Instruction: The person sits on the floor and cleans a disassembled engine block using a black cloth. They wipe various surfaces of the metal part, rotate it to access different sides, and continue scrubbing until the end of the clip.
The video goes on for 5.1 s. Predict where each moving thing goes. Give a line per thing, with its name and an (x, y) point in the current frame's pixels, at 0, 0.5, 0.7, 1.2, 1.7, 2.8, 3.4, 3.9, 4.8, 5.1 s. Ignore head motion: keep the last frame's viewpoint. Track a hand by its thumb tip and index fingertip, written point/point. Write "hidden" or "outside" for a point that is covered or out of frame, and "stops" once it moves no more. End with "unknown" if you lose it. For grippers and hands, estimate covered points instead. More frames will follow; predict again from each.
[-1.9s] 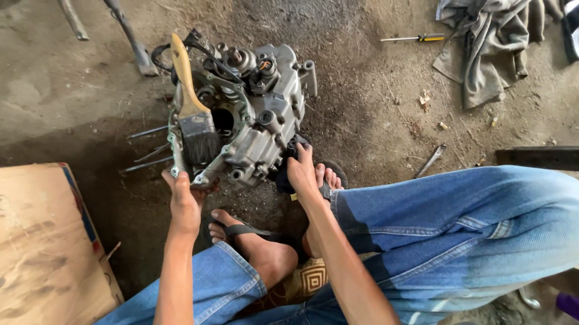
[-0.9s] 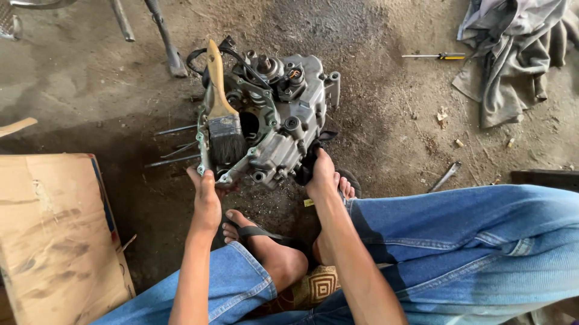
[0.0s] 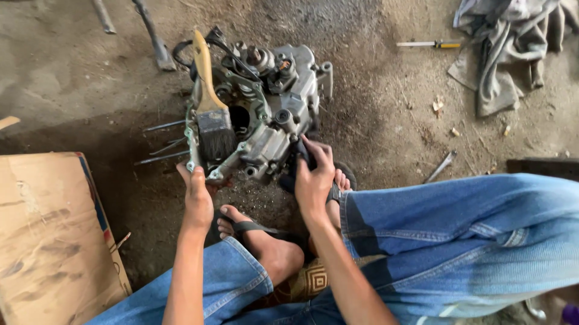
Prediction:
black cloth: (299, 157) (302, 137) (301, 149) (272, 179) (296, 184) (298, 154) (297, 171) (299, 163) (286, 180) (285, 176)
right hand: (299, 159)/(301, 139) (300, 142)/(298, 122) (297, 157)/(293, 143) (279, 190)/(274, 179) (309, 188)/(302, 170) (297, 174)/(305, 140) (297, 186)/(304, 149) (304, 164)/(303, 153) (288, 180)/(290, 162) (278, 187)/(288, 158)

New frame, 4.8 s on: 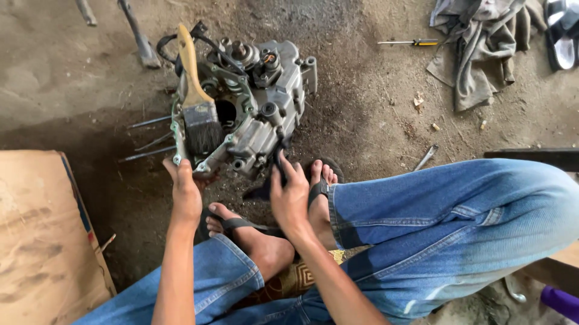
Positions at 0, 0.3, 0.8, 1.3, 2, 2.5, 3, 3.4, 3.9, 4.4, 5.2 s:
black cloth: (272, 172) (271, 167) (256, 201) (206, 227) (234, 216) (260, 159) (269, 150) (263, 149) (257, 161) (285, 152) (279, 157)
right hand: (274, 171)/(275, 154) (265, 179)/(273, 149) (260, 204)/(251, 179) (214, 244)/(199, 215) (233, 201)/(233, 193) (259, 180)/(258, 146) (284, 166)/(275, 128) (284, 161)/(266, 139) (277, 174)/(260, 151) (287, 154)/(281, 134) (281, 157)/(277, 156)

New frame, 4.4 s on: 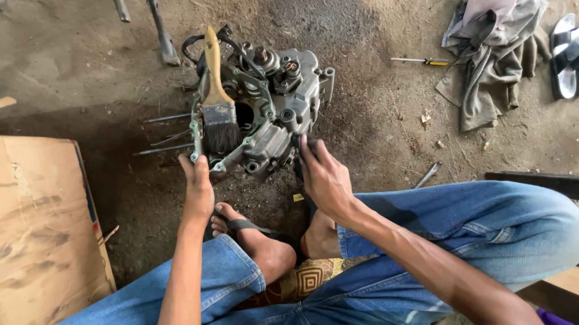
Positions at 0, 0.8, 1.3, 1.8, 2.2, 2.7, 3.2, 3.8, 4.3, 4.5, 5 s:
grey metal engine block: (263, 113) (265, 112) (262, 112) (259, 113) (261, 121) (282, 118) (272, 115) (276, 110) (276, 105) (278, 106) (280, 102)
black cloth: (301, 158) (296, 162) (300, 147) (305, 173) (486, 148) (344, 132) (340, 159) (332, 131) (328, 119) (318, 152) (330, 102)
left hand: (202, 154)/(181, 155) (201, 155)/(182, 156) (198, 156)/(179, 157) (230, 160)/(195, 155) (212, 167)/(196, 160) (238, 163)/(209, 155) (240, 169)/(201, 156) (249, 168)/(217, 136) (255, 166)/(227, 141) (253, 166)/(224, 138) (254, 164)/(226, 134)
right hand: (303, 159)/(299, 140) (297, 162)/(294, 161) (298, 161)/(297, 126) (301, 161)/(303, 154) (494, 121)/(472, 82) (354, 121)/(351, 102) (340, 144)/(324, 142) (343, 122)/(349, 100) (337, 116)/(334, 105) (328, 142)/(320, 135) (331, 110)/(326, 112)

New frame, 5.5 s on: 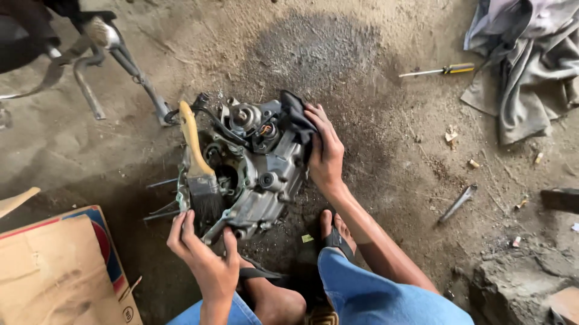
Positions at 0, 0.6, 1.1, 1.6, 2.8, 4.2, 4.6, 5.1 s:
grey metal engine block: (247, 170) (244, 182) (248, 185) (242, 175) (242, 175) (214, 221) (235, 218) (249, 192)
black cloth: (299, 117) (300, 122) (295, 164) (267, 198) (222, 218) (236, 147) (246, 146) (249, 161)
wooden-handled paintbrush: (199, 168) (199, 168) (199, 168) (216, 153) (155, 236) outside stops
left hand: (228, 233)/(195, 214) (226, 240)/(192, 219) (225, 245)/(202, 219) (236, 172)/(211, 157) (189, 227)/(156, 229) outside outside (216, 271)/(149, 223)
right hand: (310, 134)/(305, 115) (313, 139)/(311, 116) (304, 196)/(301, 168) (286, 207)/(269, 186) (243, 220)/(224, 223) (229, 175)/(230, 150) (234, 156)/(228, 145) (253, 173)/(240, 155)

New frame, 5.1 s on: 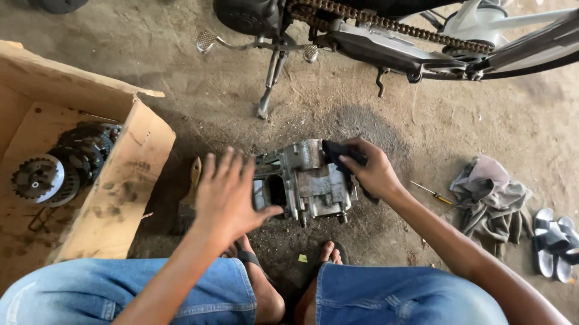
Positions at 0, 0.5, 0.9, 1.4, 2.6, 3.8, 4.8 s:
black cloth: (342, 154) (331, 169) (328, 167) (330, 169) (333, 161) (341, 181) (347, 201)
left hand: (282, 210)/(252, 156) (259, 215)/(269, 164) (279, 218)/(271, 156) (273, 215)/(274, 156) (276, 220)/(275, 161) (265, 204)/(278, 158) (274, 216)/(279, 161)
right hand: (339, 162)/(338, 148) (336, 191)/(326, 180) (335, 182)/(325, 171) (321, 198)/(325, 172) (337, 179)/(338, 153) (344, 206)/(338, 185) (347, 201)/(344, 190)

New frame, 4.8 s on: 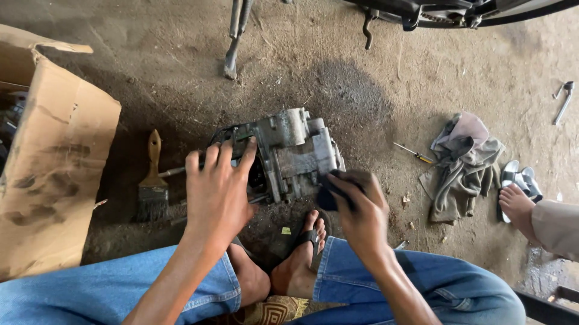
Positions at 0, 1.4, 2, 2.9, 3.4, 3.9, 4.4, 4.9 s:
black cloth: (333, 190) (346, 167) (345, 214) (333, 200) (303, 175) (320, 217) (283, 219) (320, 232)
left hand: (248, 208)/(251, 143) (255, 209)/(254, 148) (252, 205)/(253, 146) (253, 201)/(252, 140) (242, 194)/(253, 141) (253, 203)/(254, 142) (242, 197)/(255, 141) (254, 203)/(254, 142)
right hand: (333, 190)/(330, 179) (342, 147)/(351, 145) (354, 212)/(350, 203) (330, 229)/(320, 214) (303, 203)/(295, 185) (324, 230)/(326, 219) (290, 223)/(288, 214) (346, 222)/(340, 210)

